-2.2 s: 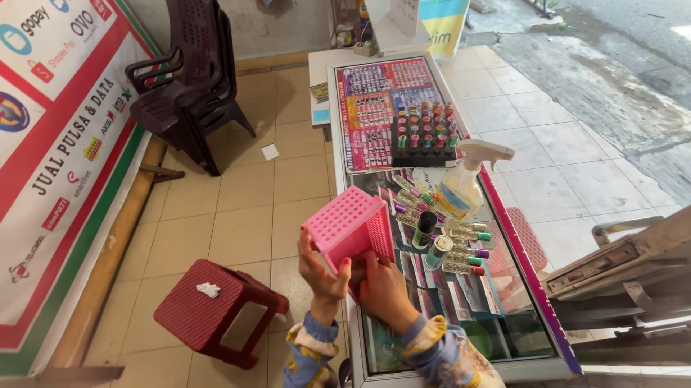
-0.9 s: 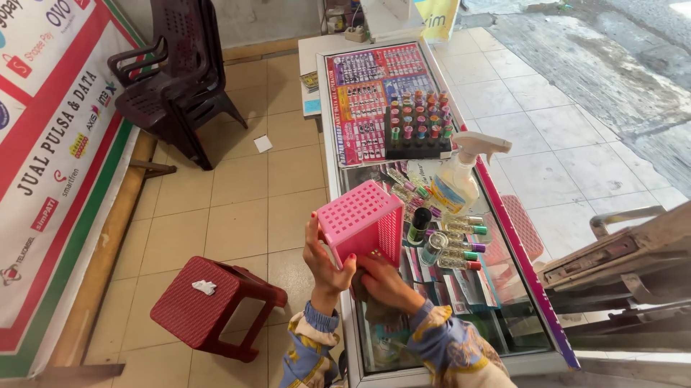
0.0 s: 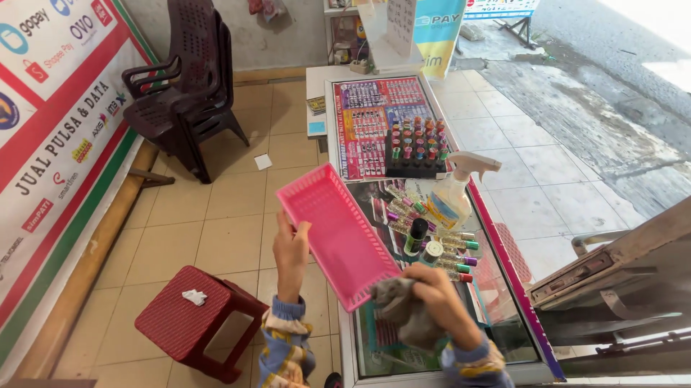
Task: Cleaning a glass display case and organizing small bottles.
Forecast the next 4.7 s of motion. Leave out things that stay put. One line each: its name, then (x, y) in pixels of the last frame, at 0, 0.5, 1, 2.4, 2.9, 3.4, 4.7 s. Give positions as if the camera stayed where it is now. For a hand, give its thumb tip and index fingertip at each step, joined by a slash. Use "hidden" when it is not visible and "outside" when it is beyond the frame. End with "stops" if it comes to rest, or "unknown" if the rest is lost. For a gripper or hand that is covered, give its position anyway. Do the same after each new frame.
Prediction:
pink plastic basket: (338, 235) (372, 287) (377, 300) stops
gray cleaning cloth: (405, 310) (456, 299) (480, 293) (415, 285) (388, 285) (376, 286) (421, 282)
clear bottle with silver cap: (431, 254) (431, 254) (431, 254) (398, 255) (384, 240) (367, 238) (367, 238)
left hand: (306, 224)/(292, 206) (344, 256)/(337, 239) (351, 265)/(340, 253) (399, 269)/(401, 243) (366, 260)/(370, 242) (351, 238)/(380, 237) (381, 246)/(370, 232)
right hand: (415, 289)/(403, 285) (469, 276)/(453, 275) (497, 269)/(485, 259) (408, 262)/(424, 254) (389, 259)/(398, 226) (383, 260)/(388, 225) (432, 253)/(426, 236)

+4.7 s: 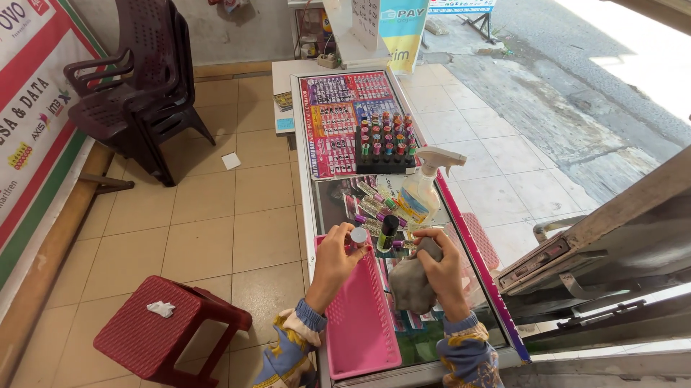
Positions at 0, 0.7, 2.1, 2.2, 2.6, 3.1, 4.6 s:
pink plastic basket: (357, 307) (360, 309) (362, 322) stops
gray cleaning cloth: (411, 282) (397, 273) (356, 274) (376, 263) (403, 253) (358, 304) (388, 277)
green bottle with black cap: (387, 233) (387, 232) (376, 239) (374, 248) (368, 282) (367, 256) (371, 299)
left hand: (369, 247)/(357, 233) (327, 253)/(340, 238) (361, 256)/(372, 249) (355, 260)/(371, 241) (366, 275)/(373, 269) (320, 264)/(355, 241) (349, 284)/(378, 273)
right hand: (421, 251)/(415, 235) (388, 243)/(393, 212) (363, 253)/(365, 225) (379, 239)/(383, 213) (406, 221)/(391, 213) (362, 285)/(359, 252) (402, 251)/(402, 248)

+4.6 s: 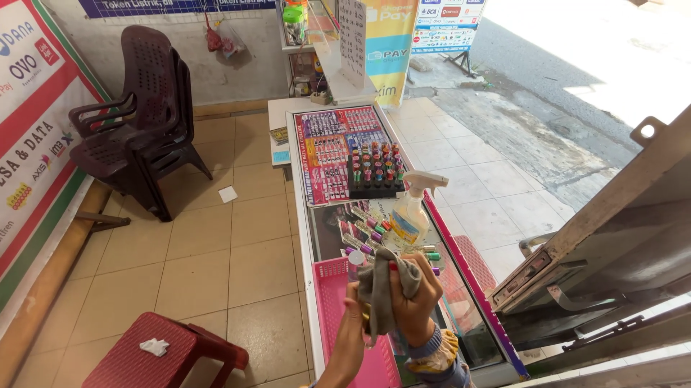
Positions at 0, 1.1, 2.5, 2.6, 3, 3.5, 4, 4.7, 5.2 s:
gray cleaning cloth: (381, 289) (402, 297) (428, 295) (422, 304) (426, 309) (443, 310) (404, 292) (420, 297) (423, 298)
green bottle with black cap: (365, 309) (367, 309) (361, 284) (361, 284) (360, 285) (369, 271) stops
left hand: (345, 298)/(373, 288) (382, 312)/(378, 286) (369, 290)/(361, 268) (369, 288)/(358, 270) (369, 294)/(354, 275) (384, 310)/(379, 281) (377, 291)/(378, 275) (392, 303)/(393, 282) (396, 299)/(402, 280)
right hand: (393, 263)/(393, 261) (394, 268)/(386, 259) (432, 262)/(431, 247) (418, 268)/(419, 259) (376, 286)/(381, 278) (415, 276)/(424, 262) (381, 274)/(384, 243) (407, 248)/(402, 272) (410, 251)/(406, 269)

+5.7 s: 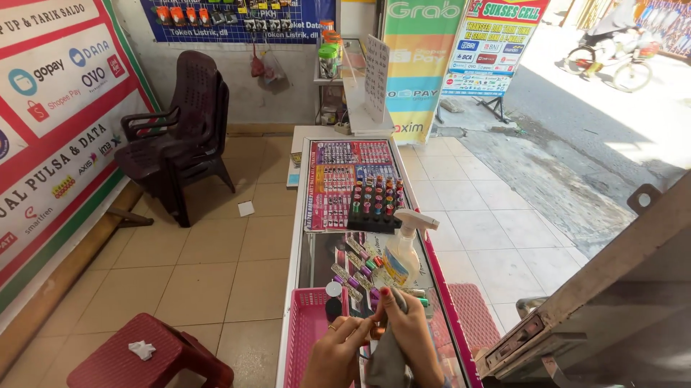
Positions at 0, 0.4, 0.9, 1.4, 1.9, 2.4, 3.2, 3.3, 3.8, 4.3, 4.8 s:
gray cleaning cloth: (389, 354) (379, 342) (373, 334) (377, 320) (399, 341) (410, 355) (394, 340) (393, 341) (394, 366) (360, 343) (389, 345)
small roll-on bottle with copper cap: (378, 320) (371, 323) (359, 325) (346, 327) (335, 329) (343, 336) (348, 328) stops
small roll-on bottle with magenta cap: hidden hidden hidden hidden hidden (388, 306) (384, 297) (383, 297) (367, 321) (353, 319) (372, 330)
left hand: (361, 337)/(370, 317) (365, 335)/(360, 316) (363, 329)/(371, 320) (365, 339)/(366, 325) (345, 340)/(338, 327) (347, 343)/(342, 332) (351, 349)/(324, 308) (355, 351)/(348, 319) (359, 343)/(359, 307) (356, 320)/(364, 308) (366, 349)/(371, 324)
right hand: (386, 290)/(381, 309) (379, 301)/(373, 308) (359, 323)/(365, 314) (360, 306)/(366, 309) (394, 294)/(395, 287) (397, 310)/(396, 300) (385, 296)/(395, 287) (384, 296)/(395, 286) (374, 321)/(378, 307) (347, 317)/(361, 285) (393, 284)/(376, 299)

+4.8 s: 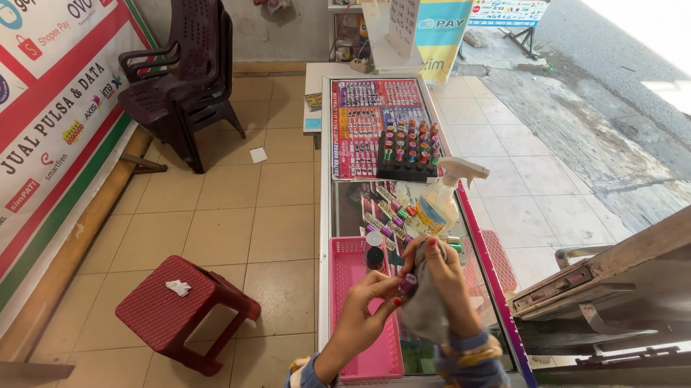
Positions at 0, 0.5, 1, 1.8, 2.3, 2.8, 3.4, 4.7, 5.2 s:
gray cleaning cloth: (425, 300) (420, 319) (424, 295) (425, 282) (429, 314) (421, 306) (435, 319) (398, 319) (397, 311)
small roll-on bottle with magenta cap: (407, 285) (400, 296) (370, 298) (380, 297) (363, 295) stops
small roll-on bottle with purple cap: hidden hidden hidden (411, 255) (409, 290) (408, 284) (415, 299) (361, 327) (361, 327)
left hand: (399, 302)/(404, 278) (389, 299)/(403, 281) (375, 302)/(372, 290) (378, 302)/(369, 282) (402, 292)/(410, 286) (403, 302)/(412, 274) (403, 312)/(411, 291) (352, 282)/(354, 275) (353, 296)/(352, 288)
right hand: (429, 240)/(410, 255) (416, 257)/(406, 279) (417, 252)/(418, 258) (411, 253)/(422, 243) (410, 272)/(409, 257) (414, 257)/(424, 265) (427, 262)/(424, 284) (380, 315)/(391, 301) (381, 311)/(394, 300)

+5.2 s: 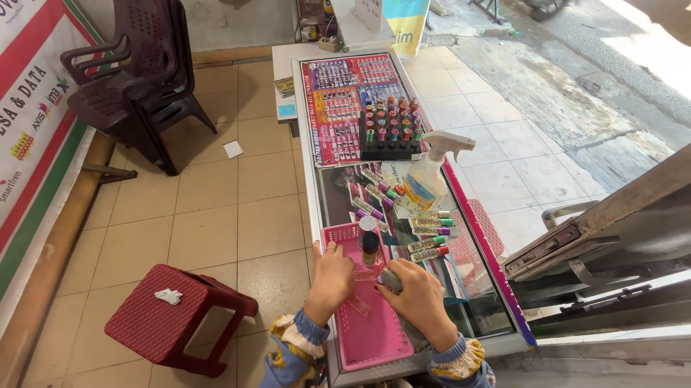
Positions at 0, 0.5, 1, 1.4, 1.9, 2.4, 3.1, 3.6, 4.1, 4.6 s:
gray cleaning cloth: (393, 286) (392, 283) (394, 283) (398, 282) (398, 281) (399, 281) (446, 293) (445, 294) (408, 293) (420, 288)
small roll-on bottle with magenta cap: (365, 275) (371, 273) (365, 275) (379, 272) (380, 272) (380, 272) (380, 272) hidden hidden hidden
small roll-on bottle with purple cap: (358, 305) (358, 305) (358, 305) (358, 305) (366, 301) (379, 284) (384, 281) hidden hidden hidden
small roll-on bottle with red cap: (430, 253) (430, 253) (430, 253) (430, 253) (430, 253) (430, 253) (426, 255) (412, 261) (396, 263) (402, 269)
left hand: (348, 277)/(346, 270) (374, 271)/(371, 260) (364, 272)/(366, 265) (365, 273)/(363, 273) (369, 303)/(353, 294) (386, 292)/(377, 274) (383, 292)/(371, 276) (408, 265)/(418, 261) (398, 266)/(403, 278) (396, 274)/(402, 259)
right hand: (377, 287)/(389, 275) (378, 287)/(388, 273) (379, 283)/(387, 274) (380, 285)/(391, 269) (382, 283)/(391, 269) (385, 284)/(390, 268) (435, 264)/(441, 253) (418, 266)/(420, 247) (398, 249)/(408, 250) (412, 238)/(405, 229)

